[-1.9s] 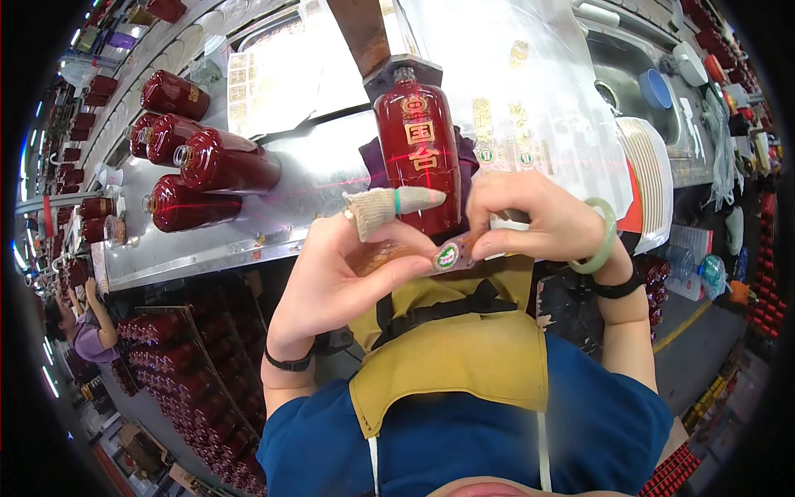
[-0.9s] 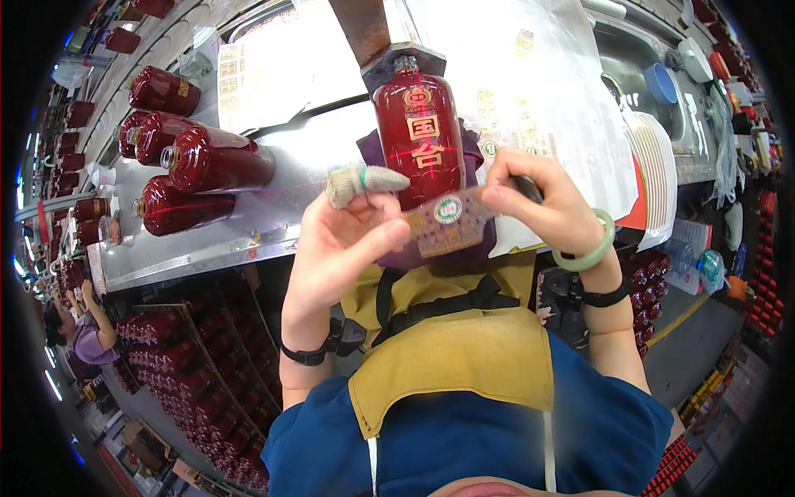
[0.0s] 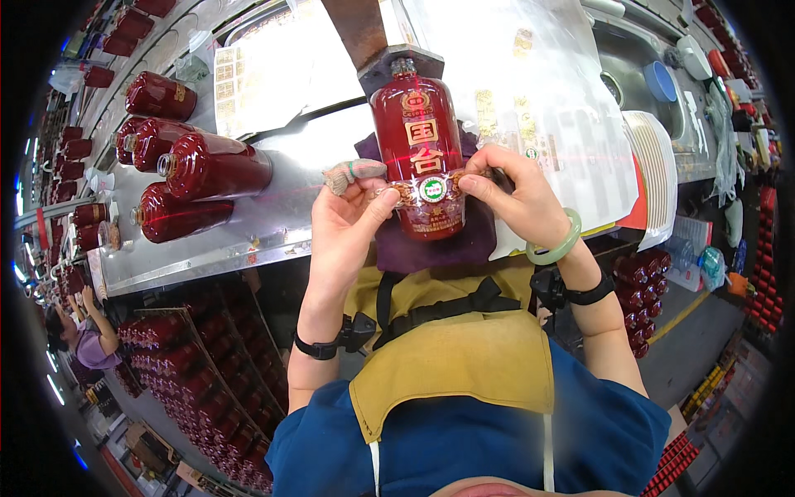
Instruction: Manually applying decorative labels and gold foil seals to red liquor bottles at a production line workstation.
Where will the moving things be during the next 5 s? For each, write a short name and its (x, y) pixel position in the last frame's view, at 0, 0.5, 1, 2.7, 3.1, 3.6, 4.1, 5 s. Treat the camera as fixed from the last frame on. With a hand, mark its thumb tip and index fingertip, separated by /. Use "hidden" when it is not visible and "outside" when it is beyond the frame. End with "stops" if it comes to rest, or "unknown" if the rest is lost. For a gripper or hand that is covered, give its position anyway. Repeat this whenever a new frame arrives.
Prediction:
dark green scraper card: (501, 179) (502, 182) (503, 181) (504, 172) (505, 177) (483, 205) (485, 199) (488, 189)
right hand: (460, 187)/(467, 184) (460, 188)/(466, 183) (461, 186)/(467, 182) (506, 160)/(504, 141) (515, 162)/(499, 143) (439, 226)/(468, 137) (443, 232)/(460, 147) (443, 195)/(450, 148)

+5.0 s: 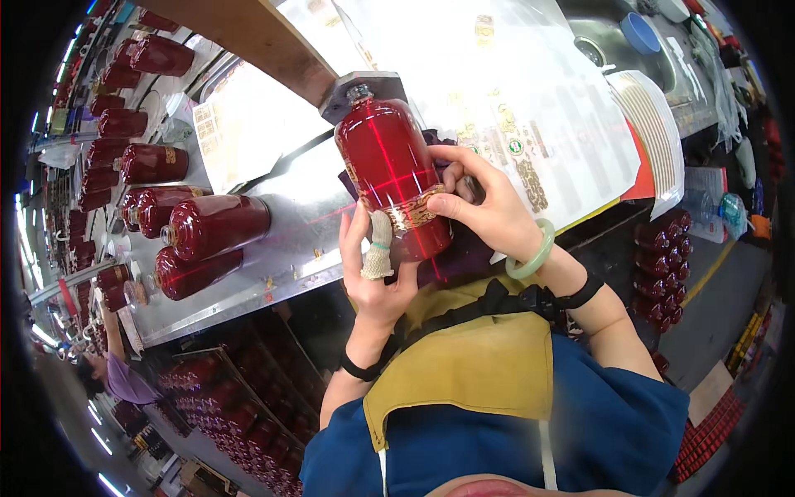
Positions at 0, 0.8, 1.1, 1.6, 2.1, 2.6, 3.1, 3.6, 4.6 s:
dark green scraper card: (472, 189) (455, 195) (467, 183) (490, 163) (474, 176) (424, 203) (439, 205) (454, 206) (492, 187)
left hand: (409, 244)/(383, 211) (406, 242)/(383, 210) (410, 239)/(386, 207) (424, 232)/(364, 178) (399, 215)/(366, 171) (350, 219)/(346, 162) (375, 306)/(351, 190) (430, 298)/(391, 218) (435, 234)/(356, 181)
right hand: (426, 206)/(428, 154) (458, 176)/(457, 156) (469, 163)/(469, 145) (487, 144)/(478, 130) (431, 212)/(438, 152) (463, 210)/(442, 209) (458, 300)/(434, 298) (479, 240)/(453, 234) (496, 170)/(492, 148)

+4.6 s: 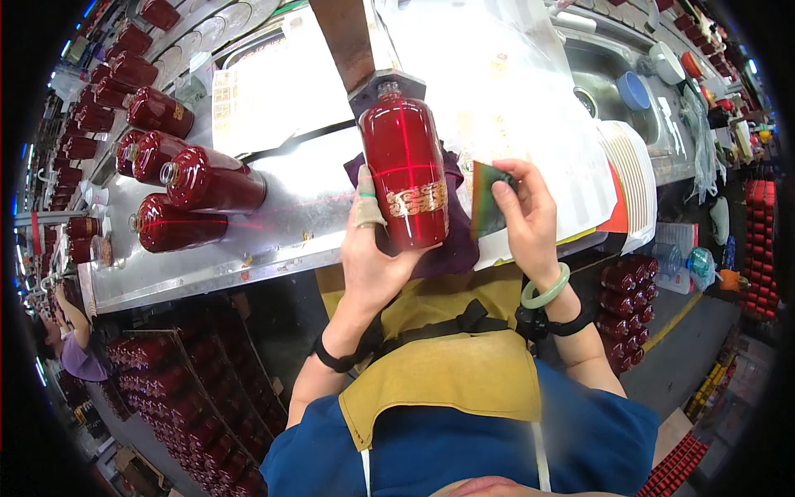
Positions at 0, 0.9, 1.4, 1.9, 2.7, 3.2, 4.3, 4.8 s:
gold band label with green emblem: (415, 200) (419, 200) (435, 195) hidden hidden (428, 197) (421, 194) (421, 199)
dark green scraper card: (489, 199) (455, 206) (479, 152) (392, 204) (398, 188) (456, 132) (403, 230) (435, 172)
left hand: (428, 237)/(366, 171) (387, 200)/(366, 159) (442, 243)/(416, 181) (446, 238)/(359, 169) (438, 230)/(358, 178) (440, 238)/(400, 191) (429, 230)/(367, 172) (417, 235)/(370, 177)
right hand: (496, 184)/(494, 165) (457, 188)/(458, 172) (492, 145)/(479, 117) (427, 218)/(405, 206) (419, 190)/(403, 174) (475, 137)/(465, 121) (437, 236)/(419, 235) (452, 183)/(440, 172)

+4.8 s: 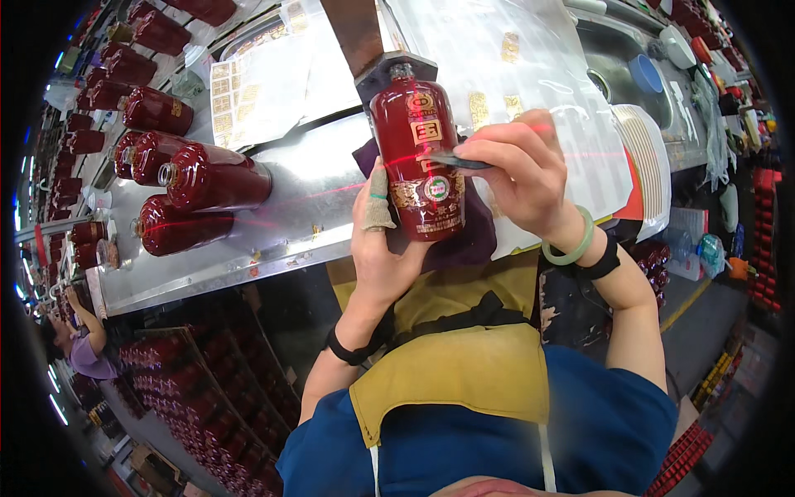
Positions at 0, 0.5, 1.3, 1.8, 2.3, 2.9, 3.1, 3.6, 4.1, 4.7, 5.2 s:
gold band label with green emblem: (436, 189) (433, 187) (443, 180) (426, 186) (405, 190) (430, 191) (439, 189) (427, 189) (414, 192) (402, 195) (414, 195)
dark green scraper card: (452, 162) (446, 274) (456, 211) (444, 205) (433, 200) (428, 233) (496, 175) (413, 236) (450, 149) (456, 160) (453, 182)
left hand: (432, 225)/(382, 167) (425, 233)/(424, 211) (436, 221)/(386, 169) (431, 220)/(376, 166) (434, 223)/(386, 170) (427, 222)/(390, 173) (439, 228)/(418, 176) (433, 219)/(382, 164) (424, 225)/(381, 171) (436, 223)/(421, 175) (420, 219)/(381, 168)
right hand: (469, 173)/(458, 162) (474, 268)/(458, 271) (469, 245)/(451, 227) (441, 238)/(429, 229) (457, 216)/(441, 217) (453, 245)/(441, 247) (495, 184)/(511, 157) (449, 239)/(436, 231) (468, 150)/(462, 140) (481, 171)/(477, 160) (452, 257)/(438, 256)

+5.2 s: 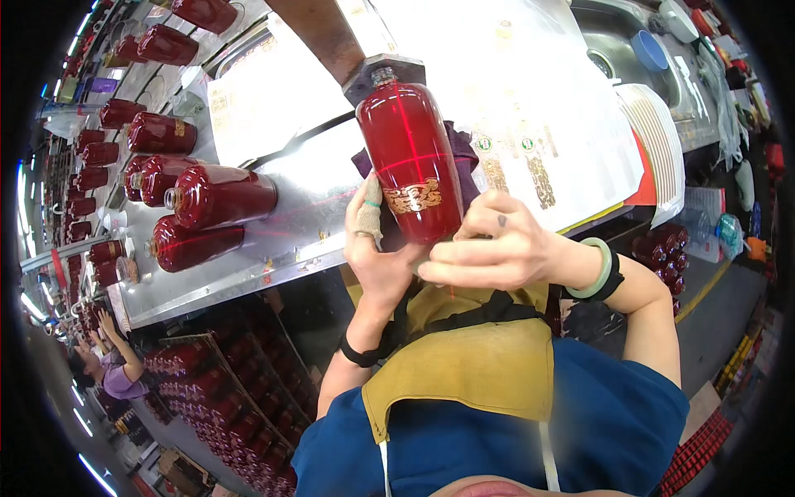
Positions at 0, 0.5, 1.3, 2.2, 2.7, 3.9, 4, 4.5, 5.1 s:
gold band label with green emblem: (412, 198) (417, 194) (440, 185) (440, 186) (427, 188) (442, 189) (444, 187) stops
dark green scraper card: (446, 184) (445, 205) (445, 157) (444, 236) (463, 206) (432, 271) (434, 262) (468, 113) (527, 127)
left hand: (422, 220)/(377, 174) (433, 220)/(381, 166) (441, 225)/(376, 171) (437, 225)/(396, 180) (428, 227)/(380, 171) (436, 229)/(378, 179) (438, 232)/(381, 181) (442, 226)/(386, 178) (446, 214)/(386, 159)
right hand: (451, 259)/(436, 259) (462, 236)/(440, 231) (455, 164)/(447, 149) (462, 265)/(443, 262) (482, 214)/(471, 208) (460, 239)/(445, 231) (451, 233)/(439, 224) (466, 138)/(463, 118) (536, 116)/(520, 98)

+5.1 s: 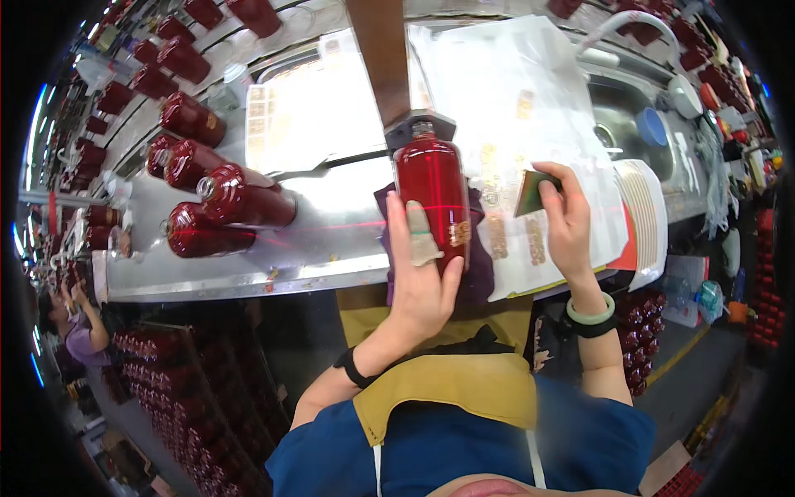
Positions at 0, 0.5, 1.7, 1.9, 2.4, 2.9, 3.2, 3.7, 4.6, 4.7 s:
dark green scraper card: (534, 193) (526, 230) (462, 304) (512, 272) (478, 186) (488, 189) stops
square gold foil seal: hidden hidden hidden hidden (436, 216) (437, 203) (439, 200) (438, 196) stops
left hand: (453, 257)/(413, 201) (342, 137)/(317, 131) (361, 173)/(371, 153) (420, 212)/(449, 201) (430, 200)/(409, 167) (405, 184)/(410, 169) (423, 193)/(413, 170) (403, 183)/(405, 161) (408, 181)/(411, 161) (421, 186)/(409, 157)
right hand: (544, 185)/(533, 167) (488, 234)/(500, 216) (451, 288)/(434, 272) (467, 258)/(477, 237) (439, 198)/(458, 147) (449, 187)/(459, 150) (441, 194)/(457, 149) (452, 180)/(457, 145) (445, 185)/(456, 144) (445, 187)/(457, 145)

